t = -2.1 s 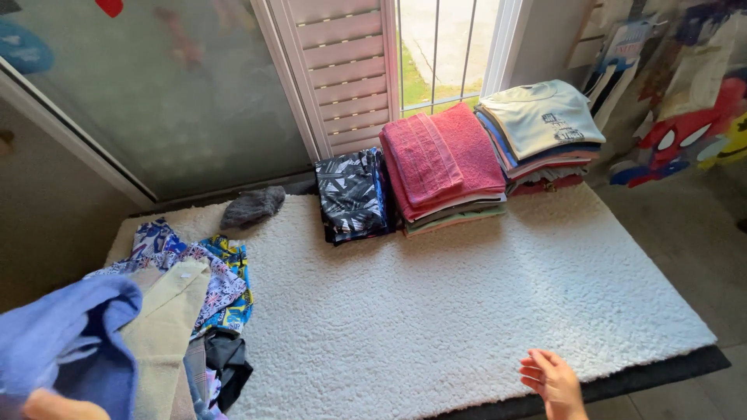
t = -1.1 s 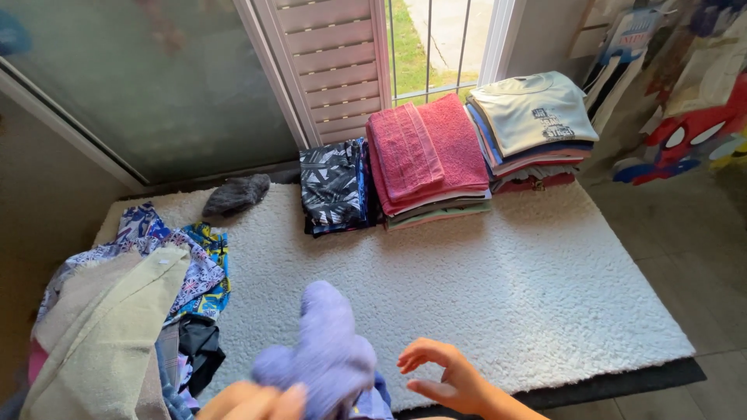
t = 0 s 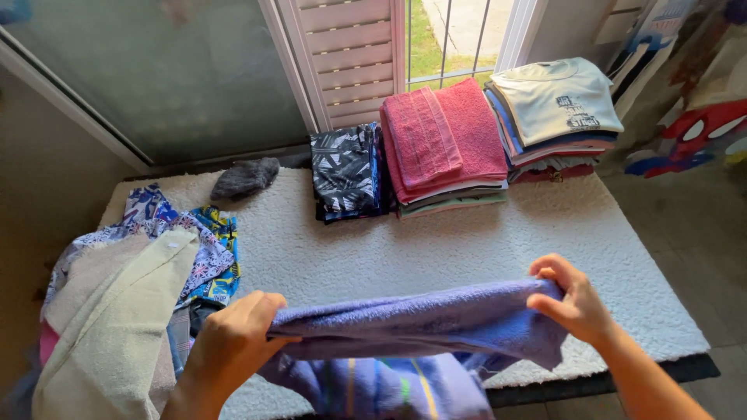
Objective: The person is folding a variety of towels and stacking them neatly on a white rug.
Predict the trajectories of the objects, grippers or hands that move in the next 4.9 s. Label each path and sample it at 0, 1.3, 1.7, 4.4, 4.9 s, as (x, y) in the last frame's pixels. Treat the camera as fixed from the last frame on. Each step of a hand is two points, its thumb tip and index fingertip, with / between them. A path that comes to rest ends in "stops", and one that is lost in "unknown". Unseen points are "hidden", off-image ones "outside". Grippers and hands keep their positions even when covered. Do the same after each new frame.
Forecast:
blue towel with green and yellow stripes: (403, 329) (427, 296) (419, 306) (459, 350) (459, 230)
left hand: (297, 339)/(278, 313) (332, 319)/(325, 298) (341, 319)/(335, 297) (167, 333)/(166, 317) (151, 310)/(154, 294)
right hand: (528, 300)/(534, 282) (543, 267)/(540, 248) (488, 308)/(481, 286) unknown

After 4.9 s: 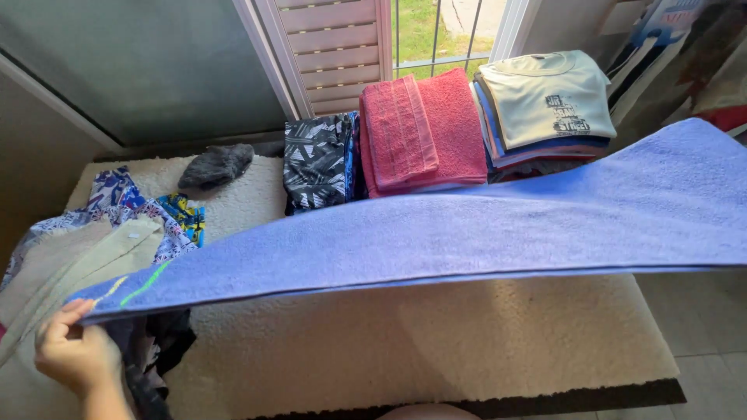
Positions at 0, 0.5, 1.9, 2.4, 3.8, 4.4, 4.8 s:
blue towel with green and yellow stripes: (432, 239) (436, 309) (422, 323) (421, 315) stops
left hand: (85, 319)/(88, 303) (202, 396)/(207, 395) (319, 395)/(323, 394) (393, 364)/(391, 333) (318, 265)/(299, 242) (361, 355)/(349, 316) (258, 377)/(250, 357)

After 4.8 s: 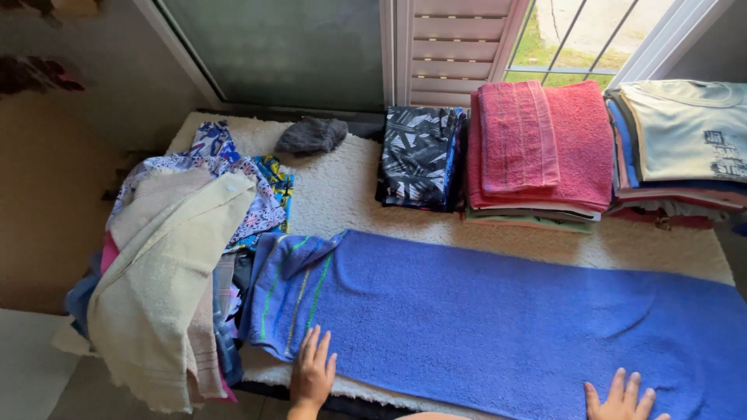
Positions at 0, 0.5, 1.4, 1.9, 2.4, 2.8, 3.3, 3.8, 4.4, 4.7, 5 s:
blue towel with green and yellow stripes: (502, 333) (489, 327) (461, 324) (463, 323) (457, 322) (432, 318) (422, 316) (448, 318) (526, 329) (544, 332) (541, 330)
left hand: (333, 353)/(329, 332) (248, 322)/(270, 318) (237, 330)/(240, 317) (258, 273)/(238, 284) (269, 239)/(272, 236) (254, 240)/(252, 237) (250, 288)/(247, 278) (254, 291)/(263, 275) (388, 307)/(396, 279) (409, 355)/(421, 338) (350, 377)/(344, 332)
right hand: (585, 380)/(626, 365) (486, 374)/(507, 348) (363, 359)/(367, 319) (356, 355)/(361, 311) (347, 325)/(363, 286) (307, 278)/(327, 246) (299, 284)/(311, 250) (297, 344)/(299, 314) (436, 336)/(407, 329) (457, 350)/(453, 349) (442, 364)/(453, 349)

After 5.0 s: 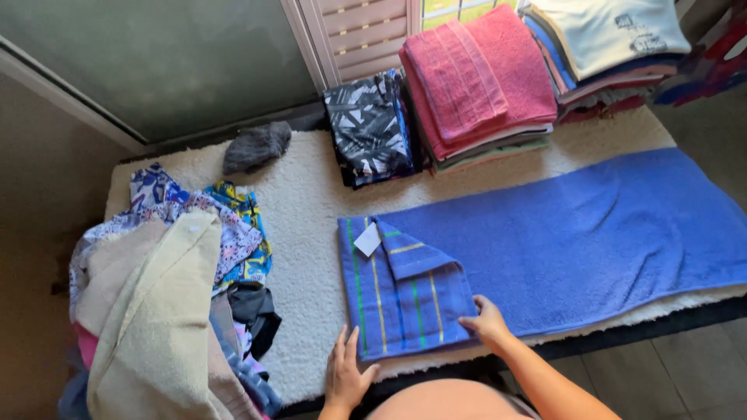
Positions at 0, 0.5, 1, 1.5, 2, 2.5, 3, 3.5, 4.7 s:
blue towel with green and yellow stripes: (531, 254) (525, 261) (515, 263) (511, 261) (520, 259) (518, 267) (518, 268) (515, 264) (507, 270)
left hand: (378, 367)/(356, 327) (360, 362)/(365, 326) (363, 363)/(370, 339) (355, 364)/(366, 339) (392, 355)/(363, 325) (363, 348)/(365, 319) (358, 361)/(355, 330) (361, 362)/(359, 326) (351, 269)/(355, 281)
right hand: (457, 319)/(462, 302) (468, 310)/(482, 291) (434, 261)/(423, 246) (446, 252)/(452, 259) (450, 305)/(452, 302) (444, 293)/(447, 289) (455, 301)/(457, 295) (475, 313)/(474, 305) (444, 226)/(448, 227)

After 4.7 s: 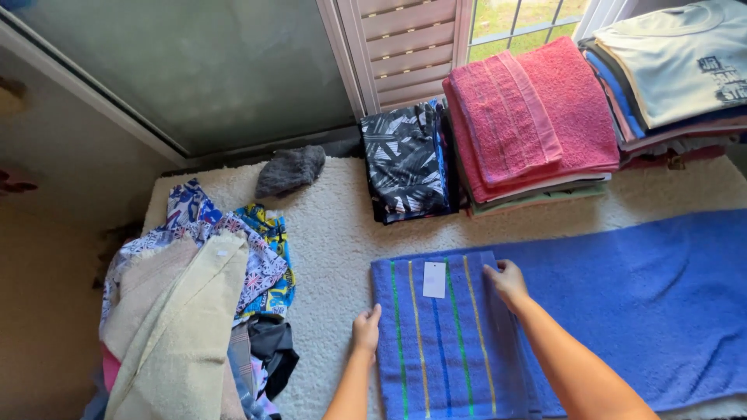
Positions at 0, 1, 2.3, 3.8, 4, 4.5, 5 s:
blue towel with green and yellow stripes: (554, 324) (562, 309) (609, 319) (593, 312) (591, 311) (587, 306) (570, 312)
left hand: (378, 304)/(381, 316) (378, 290)/(373, 293) (394, 394)/(379, 400) (563, 395)/(543, 356) (590, 347)/(569, 310) outside/(745, 289) (637, 280)/(601, 248)
right hand: (483, 265)/(486, 265) (506, 303)/(516, 298) (541, 400)/(554, 376) outside outside outside outside

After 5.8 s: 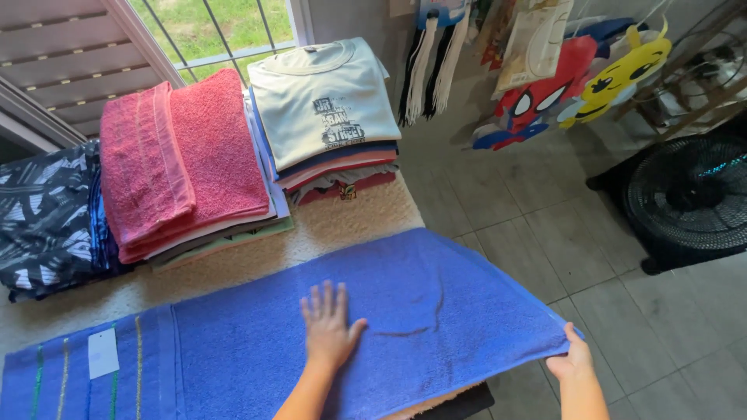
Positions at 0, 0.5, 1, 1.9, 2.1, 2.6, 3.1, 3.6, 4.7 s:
blue towel with green and yellow stripes: (292, 344) (278, 364) (227, 367) (224, 378) (231, 369) (233, 380) (226, 390) (225, 386) (237, 375)
left hand: (367, 320)/(341, 283) (440, 362)/(437, 331) (238, 344)/(273, 336) (306, 295)/(307, 302) (270, 298)/(273, 305) (319, 399)/(311, 384) outside/(295, 406) (280, 361)/(284, 369) (290, 346)/(283, 340)
right hand: (566, 319)/(559, 320) (543, 301)/(551, 292) outside/(298, 413) (446, 393)/(433, 350) (440, 399)/(433, 356) (440, 385)/(433, 353) (444, 401)/(427, 362) (394, 379)/(397, 345) (349, 290)/(356, 249)

